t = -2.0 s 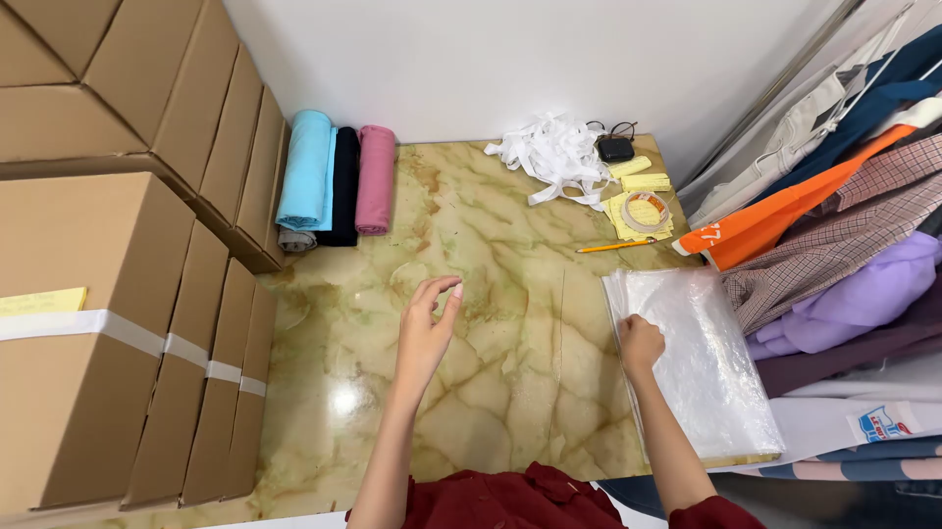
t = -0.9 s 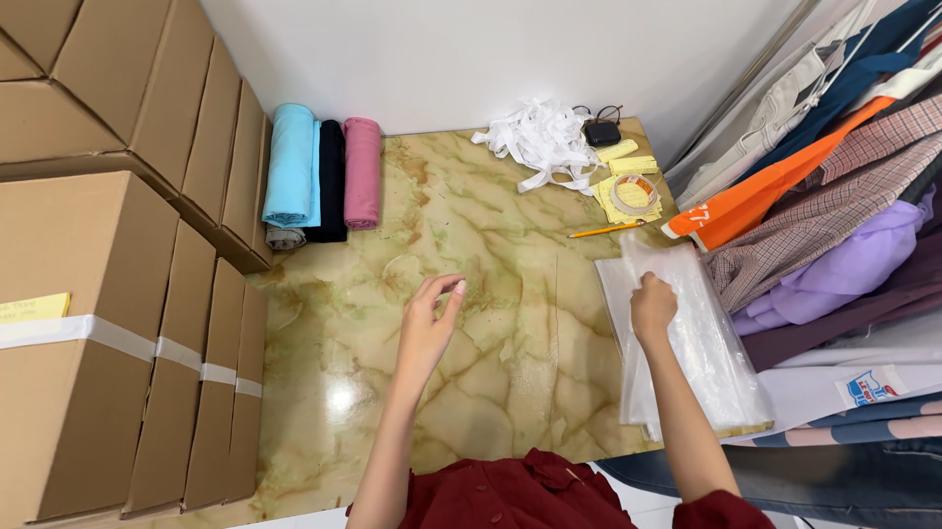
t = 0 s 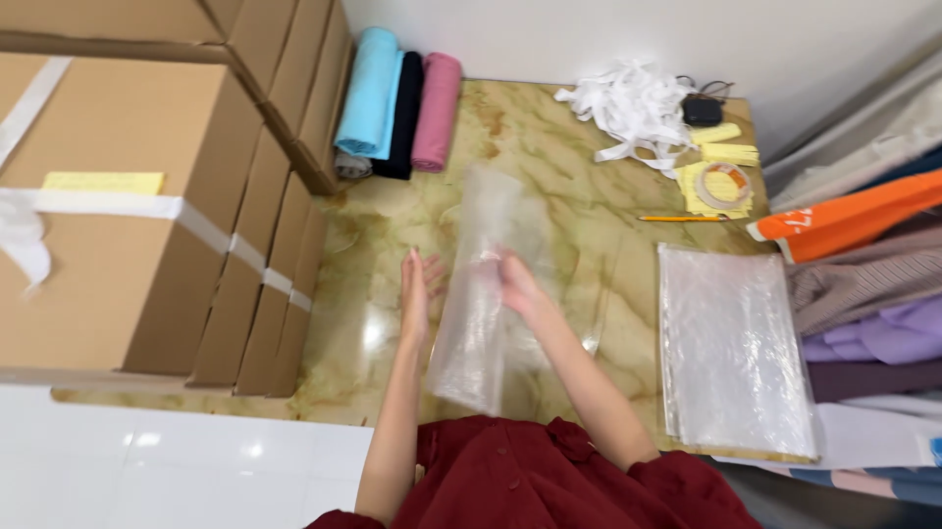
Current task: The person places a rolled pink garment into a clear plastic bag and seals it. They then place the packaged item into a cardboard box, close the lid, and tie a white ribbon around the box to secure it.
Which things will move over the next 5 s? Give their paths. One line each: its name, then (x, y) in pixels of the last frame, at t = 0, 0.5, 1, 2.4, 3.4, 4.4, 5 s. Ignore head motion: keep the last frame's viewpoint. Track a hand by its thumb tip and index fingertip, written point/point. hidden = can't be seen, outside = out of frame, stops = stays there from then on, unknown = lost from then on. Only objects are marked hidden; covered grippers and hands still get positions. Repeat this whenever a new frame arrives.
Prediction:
clear plastic zip bag: (478, 287) (482, 290) (455, 291) (452, 274) (448, 291) (433, 285) (424, 276)
rolled pink garment: (436, 112) (436, 112) (436, 112) (543, 180) (641, 277) (626, 279) (626, 279)
left hand: (413, 250)/(415, 248) (459, 292)/(432, 272) (420, 293)/(398, 272) (533, 229)/(522, 227) (569, 296)/(565, 302) (468, 231)/(476, 237) (359, 223)/(368, 223)
right hand: (490, 245)/(475, 251) (586, 270)/(600, 258) (557, 257)/(572, 230) (538, 172)/(523, 191) (647, 263)/(667, 250) (473, 234)/(474, 236) (552, 310)/(563, 312)

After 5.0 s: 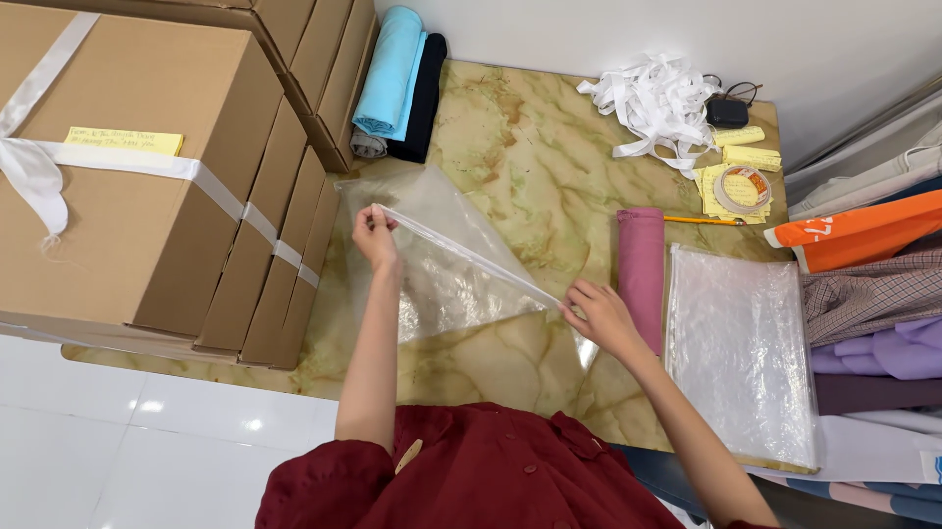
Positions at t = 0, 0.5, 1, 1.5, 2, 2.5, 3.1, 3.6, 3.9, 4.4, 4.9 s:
clear plastic zip bag: (434, 264) (429, 257) (447, 247) (468, 261) (446, 260) (447, 262) (448, 259) (453, 263) (458, 264) (463, 269) (463, 261)
rolled pink garment: (640, 279) (640, 279) (640, 279) (640, 279) (635, 278) (625, 281) (603, 282) (591, 279) (609, 294) (585, 278) (516, 239)
left hand: (373, 206)/(381, 207) (498, 251)/(496, 254) (528, 251)/(542, 268) (541, 276)/(543, 279) (511, 278)/(503, 281) (521, 283)/(513, 284) (529, 271)/(540, 267) (553, 281)/(540, 274) (565, 274)/(550, 277) (572, 295)/(573, 280) (568, 298)/(573, 281)
right hand: (561, 307)/(571, 309) (518, 303)/(528, 309) (534, 252)/(529, 248) (567, 272)/(577, 249) (605, 295)/(652, 262) (630, 282)/(609, 279) (607, 277)/(575, 264) (597, 257)/(576, 264) (586, 288)/(612, 271) (559, 257)/(573, 244) (504, 226)/(522, 230)

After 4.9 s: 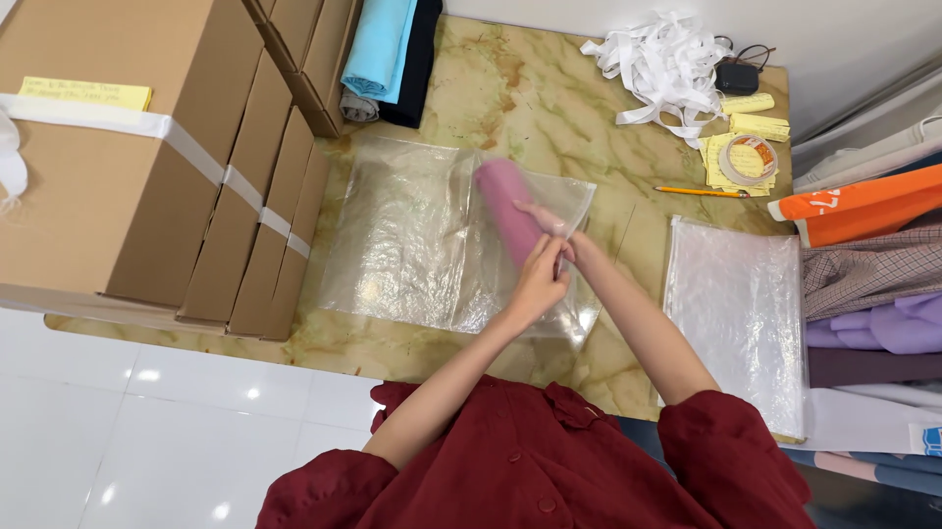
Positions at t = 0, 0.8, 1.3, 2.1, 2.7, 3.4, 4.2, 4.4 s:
rolled pink garment: (515, 216) (452, 223) (412, 213) (425, 215) (399, 212) (380, 219) (367, 209) (367, 209)
left hand: (568, 279)/(574, 261) (556, 276)/(548, 281) (499, 233)/(500, 238) (490, 213)/(481, 201) (458, 195)/(454, 177) (444, 220)/(430, 196) (491, 250)/(507, 277) (538, 274)/(557, 302)
right hand: (502, 202)/(521, 206) (441, 208)/(462, 215) (438, 226)/(436, 201) (562, 238)/(569, 241) (565, 238)/(565, 240) (575, 245)/(583, 239) (558, 263)/(560, 271) (559, 248)/(562, 252)

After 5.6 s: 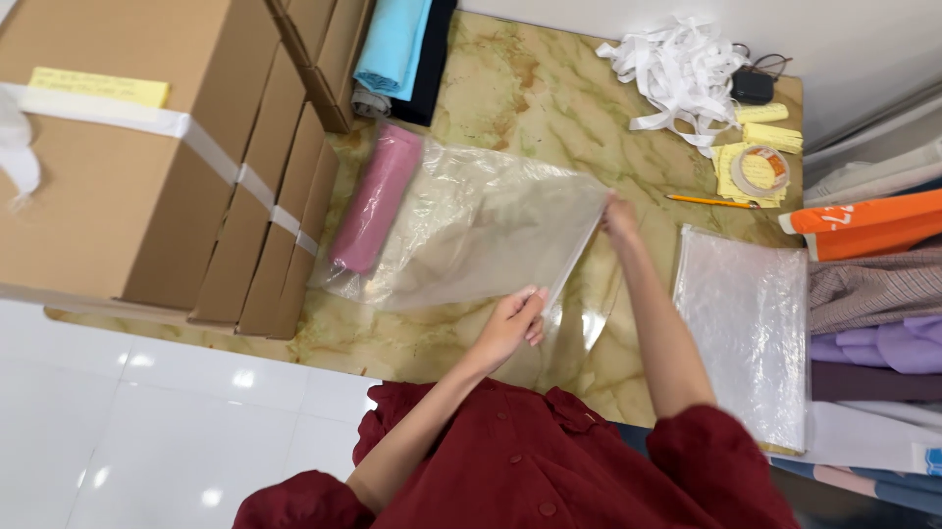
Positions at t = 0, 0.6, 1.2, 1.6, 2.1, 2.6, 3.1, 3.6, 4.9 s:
clear plastic zip bag: (464, 228) (458, 238) (459, 263) (461, 253) (539, 187) (518, 239) (503, 251) (509, 255) (507, 245)
rolled pink garment: (377, 198) (377, 198) (370, 211) (446, 220) (540, 165) (527, 203) (515, 220) (518, 224) (507, 213)
left hand: (542, 292)/(543, 308) (410, 292)/(418, 308) (429, 305)/(428, 308) (343, 243)/(353, 249) (429, 122)/(432, 122) (425, 270)/(421, 273) (420, 265)/(416, 270) (445, 265)/(437, 242) (503, 286)/(507, 262)
right hand: (610, 189)/(601, 206) (609, 180)/(608, 192) (475, 174)/(485, 171) (557, 150)/(549, 151) (692, 134)/(683, 145) (608, 281)/(603, 292) (591, 290)/(591, 297) (584, 265)/(609, 248) (499, 271)/(497, 241)

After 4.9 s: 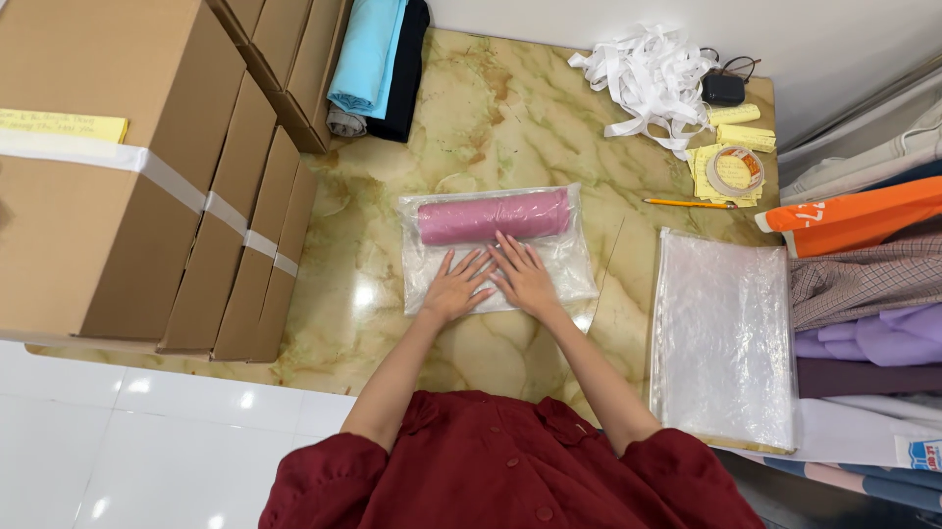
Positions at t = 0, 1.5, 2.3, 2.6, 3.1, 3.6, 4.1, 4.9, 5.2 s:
clear plastic zip bag: (496, 250) (474, 252) (349, 260) stops
rolled pink garment: (495, 217) (465, 213) (340, 258) stops
brown cardboard box with hinged lid: hidden hidden hidden outside outside outside hidden (586, 126) (535, 184)
left hand: (495, 290)/(498, 266) (472, 239)/(439, 207) (344, 249)/(311, 212) (179, 127)/(126, 57) outside outside outside (475, 174)/(503, 140) (464, 249)/(485, 218)
right hand: (490, 275)/(487, 246) (574, 224)/(585, 213) (455, 164)/(456, 149) (351, 53)/(340, 29) outside outside outside (709, 250)/(678, 231) (663, 254)/(636, 247)

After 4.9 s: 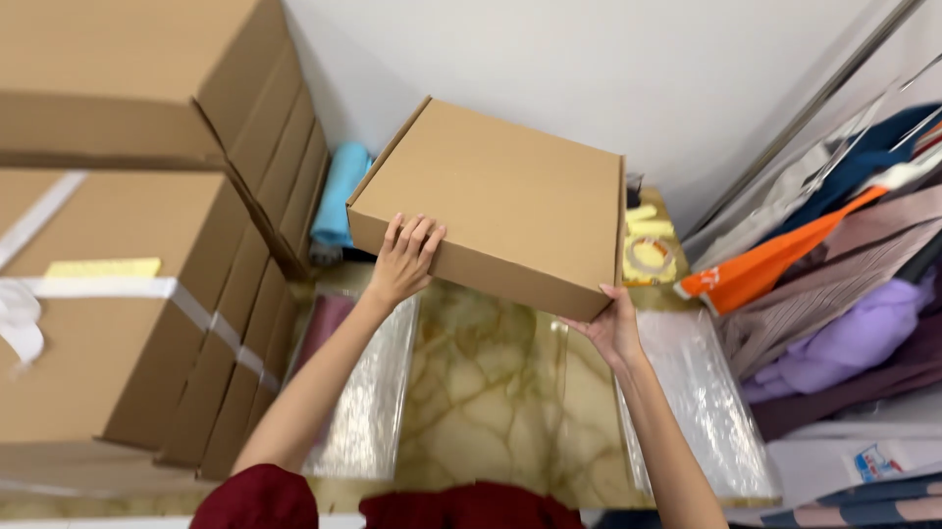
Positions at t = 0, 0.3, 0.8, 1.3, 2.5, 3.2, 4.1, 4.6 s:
rolled pink garment: (322, 338) (322, 338) (322, 338) (322, 338) (322, 338) hidden (330, 358) (332, 357)
brown cardboard box with hinged lid: (493, 206) (472, 255) (491, 259) (497, 258) (507, 248) (501, 202) stops
left hand: (426, 258)/(442, 226) (426, 324)/(438, 291) (448, 338)/(459, 310) (453, 330)/(468, 290) (395, 257)/(410, 229) (420, 93)/(392, 80) (344, 353)/(305, 342) (359, 353)/(310, 338)
right hand: (605, 284)/(586, 278) (583, 300)/(566, 301) (601, 315)/(584, 313) (603, 297)/(597, 305) (647, 246)/(634, 252) (666, 132)/(652, 147) (528, 302)/(526, 307) (500, 337)/(519, 356)

